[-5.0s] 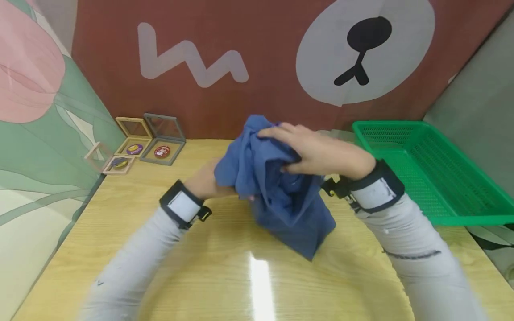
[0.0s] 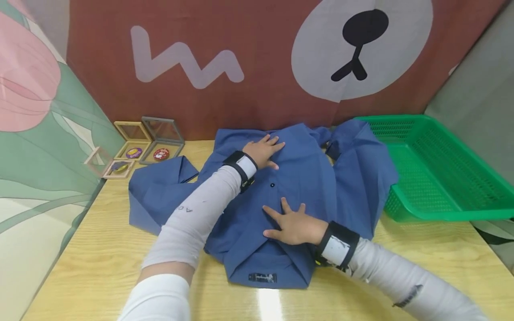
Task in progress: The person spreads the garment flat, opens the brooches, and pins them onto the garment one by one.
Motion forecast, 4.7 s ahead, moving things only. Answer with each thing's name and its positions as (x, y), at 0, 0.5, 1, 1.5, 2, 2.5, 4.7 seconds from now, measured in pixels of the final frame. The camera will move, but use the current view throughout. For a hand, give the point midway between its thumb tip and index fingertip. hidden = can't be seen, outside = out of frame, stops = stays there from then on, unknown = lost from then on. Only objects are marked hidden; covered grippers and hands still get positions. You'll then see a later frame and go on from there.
blue button-up shirt: (275, 193) (275, 193) (275, 193) (274, 192) (271, 193) (269, 192) (263, 197)
left hand: (284, 156) (284, 164) (280, 165) (277, 165) (270, 166) (259, 167) unknown
right hand: (266, 220) (266, 223) (267, 223) (270, 223) (276, 225) (286, 220) (312, 187)

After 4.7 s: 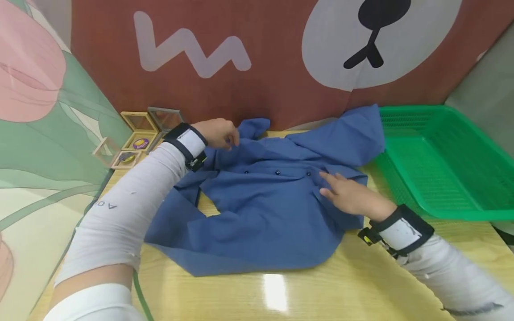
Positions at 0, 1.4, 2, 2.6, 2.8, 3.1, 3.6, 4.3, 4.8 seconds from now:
blue button-up shirt: (269, 192) (271, 189) (278, 195) (284, 197) (285, 199) (286, 200) (287, 199) (279, 204) (279, 203)

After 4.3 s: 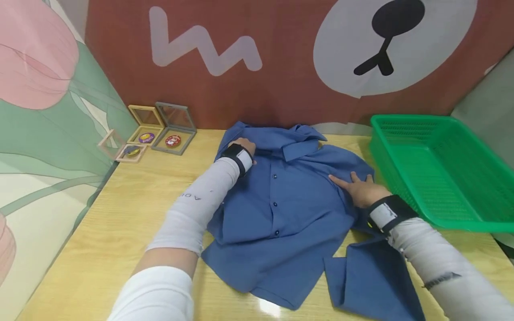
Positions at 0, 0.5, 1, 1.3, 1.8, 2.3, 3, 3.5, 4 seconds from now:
left hand: (254, 161) (237, 170) (250, 131) (274, 128) (261, 128) (186, 84) (99, 195) (233, 233) (227, 152)
right hand: (346, 189) (339, 169) (312, 157) (271, 173) (270, 173) (276, 164) (287, 160) (348, 215) (341, 168)

